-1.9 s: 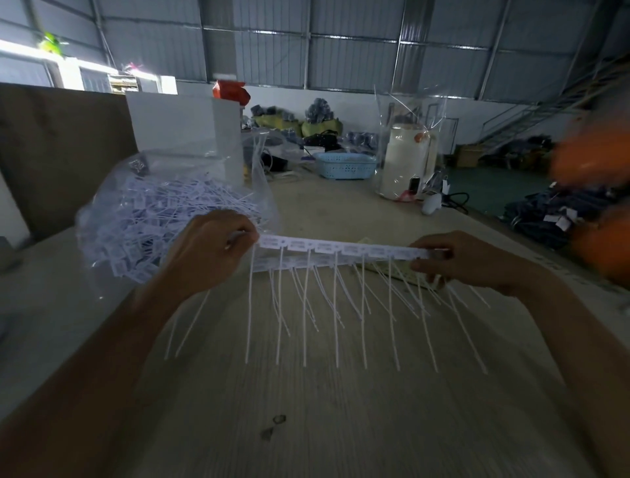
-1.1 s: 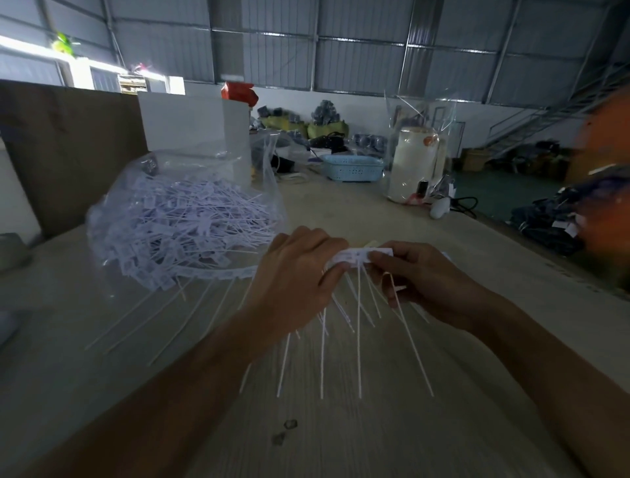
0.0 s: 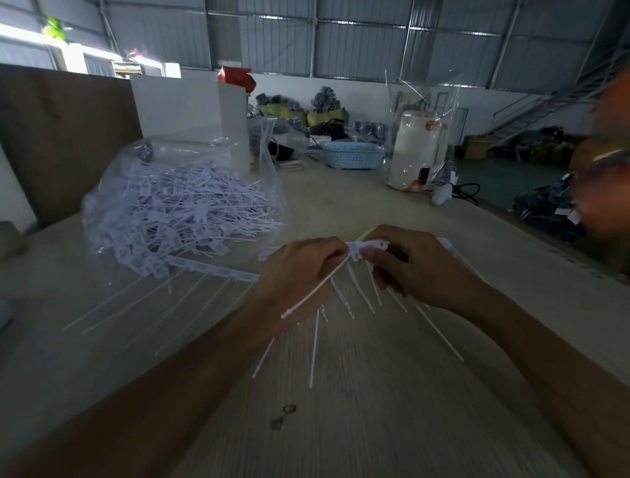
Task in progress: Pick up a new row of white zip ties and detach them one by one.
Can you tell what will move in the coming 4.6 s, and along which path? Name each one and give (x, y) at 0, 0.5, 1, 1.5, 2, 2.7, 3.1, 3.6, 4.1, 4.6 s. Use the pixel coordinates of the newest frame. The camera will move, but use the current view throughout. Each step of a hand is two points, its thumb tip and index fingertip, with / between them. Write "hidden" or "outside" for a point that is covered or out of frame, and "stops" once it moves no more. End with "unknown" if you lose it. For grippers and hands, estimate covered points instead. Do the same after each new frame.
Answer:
row of white zip ties: (285, 274) (279, 272) (276, 276) (262, 277) (263, 271) (254, 269) (251, 279) (248, 285) stops
bunch of single white zip ties: hidden hidden hidden (397, 242) (404, 277) (406, 290) (391, 249) (392, 250) (387, 251) (383, 248)
left hand: (346, 250)/(347, 258) (353, 259)/(347, 252) (350, 258)/(342, 250) (347, 264)/(356, 251) (338, 253)/(350, 232) (334, 257)/(335, 245) (340, 255)/(341, 247) (339, 253)/(345, 254) (344, 257)/(349, 253) (337, 244)/(344, 257)
right hand: (367, 245)/(366, 258) (370, 243)/(373, 251) (365, 242)/(382, 245) (380, 240)/(381, 244) (369, 235)/(367, 263) (360, 244)/(359, 264) (363, 244)/(366, 258) (365, 242)/(365, 257) (370, 239)/(357, 223) (365, 248)/(372, 262)

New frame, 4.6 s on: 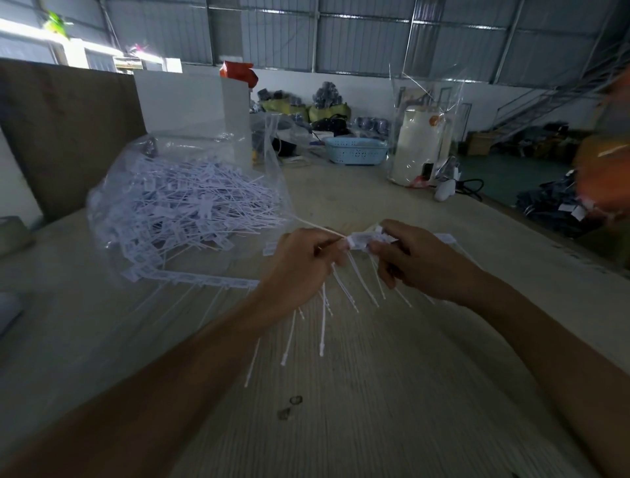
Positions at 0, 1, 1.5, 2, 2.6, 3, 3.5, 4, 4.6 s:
row of white zip ties: (254, 283) (260, 279) (261, 271) (269, 259) (267, 276) (262, 287) (269, 284) (258, 279) (253, 274)
bunch of single white zip ties: (389, 242) (384, 249) (380, 254) (381, 231) (378, 231) (380, 229) (383, 226) (375, 229) (388, 223)
left hand: (342, 239)/(349, 252) (356, 254)/(360, 238) (354, 248)/(360, 230) (348, 246)/(349, 213) (344, 249)/(345, 243) (342, 241)/(345, 248) (342, 241)/(352, 248) (341, 244)/(350, 248) (340, 246)/(349, 237)
right hand: (370, 243)/(378, 257) (363, 268)/(355, 224) (370, 243)/(373, 278) (364, 237)/(365, 253) (366, 235)/(359, 260) (367, 233)/(362, 255) (373, 229)/(365, 252) (370, 235)/(373, 263) (386, 232)/(382, 252)

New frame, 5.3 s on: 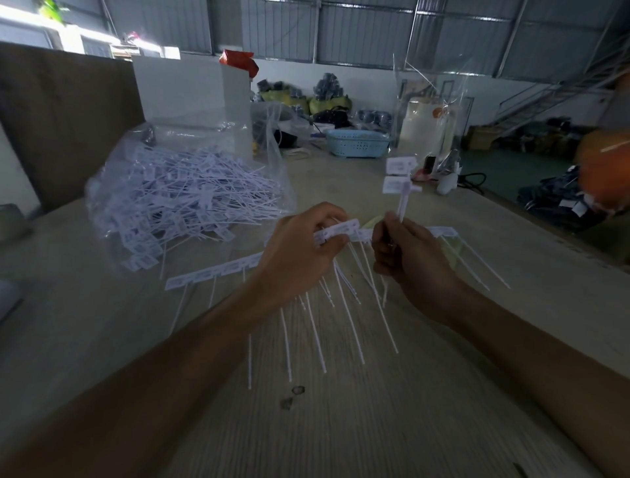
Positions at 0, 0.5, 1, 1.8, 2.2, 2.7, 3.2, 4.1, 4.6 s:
row of white zip ties: (260, 260) (258, 261) (263, 263) (263, 263) (276, 253) (275, 256) (286, 258) (269, 259) (275, 266)
bunch of single white zip ties: (402, 205) (397, 212) (408, 212) (398, 219) (396, 218) (386, 218) (383, 217) (383, 218) (375, 217)
left hand: (347, 234)/(349, 221) (344, 230)/(347, 218) (350, 239)/(352, 223) (349, 237)/(353, 224) (342, 246)/(350, 228) (338, 231)/(346, 233) (335, 233)/(337, 253) (328, 243)/(358, 228) (360, 248)/(347, 222)
right hand: (384, 215)/(375, 240) (380, 223)/(367, 238) (383, 217)/(380, 235) (379, 227)/(367, 244) (372, 225)/(368, 245) (367, 226)/(365, 250) (367, 227)/(369, 247) (379, 225)/(379, 250) (368, 231)/(362, 252)

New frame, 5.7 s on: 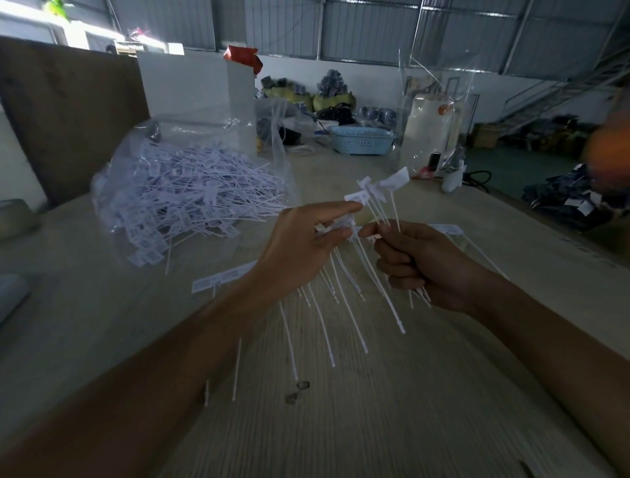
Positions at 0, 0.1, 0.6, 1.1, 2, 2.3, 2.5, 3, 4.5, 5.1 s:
row of white zip ties: (276, 261) (275, 262) (285, 261) (300, 255) (299, 261) (294, 262) (292, 261) (291, 262) (312, 263) (314, 263)
left hand: (347, 227)/(356, 199) (349, 229)/(357, 200) (366, 245)/(350, 225) (353, 243)/(354, 227) (352, 238)/(360, 223) (340, 222)/(345, 211) (337, 221)/(345, 213) (334, 225)/(345, 209) (348, 236)/(351, 237) (351, 239)/(349, 240)
right hand: (381, 227)/(360, 239) (379, 230)/(360, 239) (362, 226)/(360, 246) (374, 222)/(366, 246) (370, 224)/(366, 244) (370, 227)/(364, 251) (366, 228)/(377, 263) (379, 224)/(381, 257) (372, 228)/(370, 248) (367, 229)/(380, 247)

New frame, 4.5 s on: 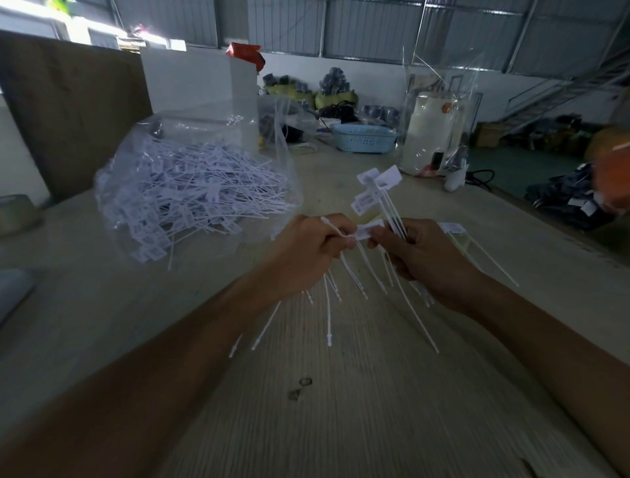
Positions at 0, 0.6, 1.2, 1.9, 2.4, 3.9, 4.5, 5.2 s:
row of white zip ties: (315, 261) (317, 261) (315, 261) (323, 254) (342, 242) (332, 237) (337, 239) (346, 248)
bunch of single white zip ties: (390, 212) (390, 210) (378, 216) (417, 200) (393, 213) (390, 213) (377, 219) (379, 215)
left hand: (351, 235)/(353, 235) (353, 237)/(351, 238) (343, 228)/(345, 220) (348, 237)/(343, 227) (344, 244)/(361, 219) (342, 217)/(342, 225) (350, 229)/(351, 235) (370, 260)/(353, 227)
right hand: (375, 226)/(372, 247) (370, 228)/(382, 246) (376, 232)/(386, 259) (411, 211)/(410, 235) (378, 227)/(370, 245) (378, 234)/(385, 255) (392, 239)/(394, 253) (362, 235)/(362, 258)

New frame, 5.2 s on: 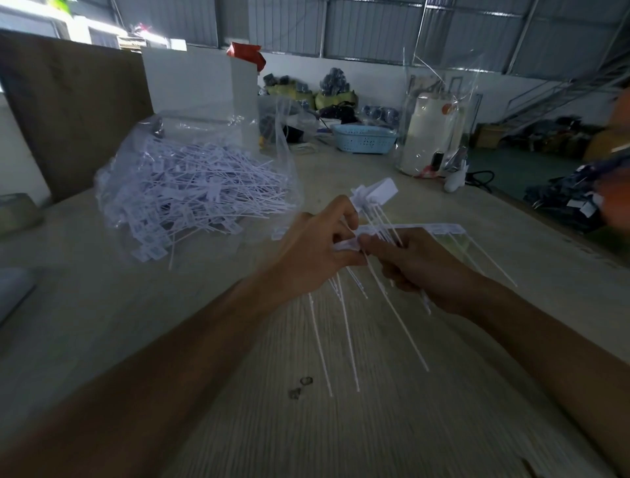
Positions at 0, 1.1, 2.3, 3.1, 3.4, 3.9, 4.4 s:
row of white zip ties: (346, 248) (351, 239) (340, 235) (349, 239) (349, 237) (359, 241) (363, 235)
bunch of single white zip ties: (380, 215) (401, 205) (385, 219) (382, 208) (382, 209) (388, 210) (400, 203)
left hand: (370, 260)/(354, 227) (352, 234)/(355, 235) (337, 227)/(342, 228) (355, 241)/(348, 221) (359, 248)/(354, 224) (359, 248)/(370, 222) (357, 237)/(355, 238)
right hand: (363, 235)/(363, 258) (379, 232)/(381, 243) (378, 239)/(388, 260) (385, 230)/(382, 246) (380, 227)/(378, 249) (376, 231)/(372, 254) (380, 226)/(375, 249)

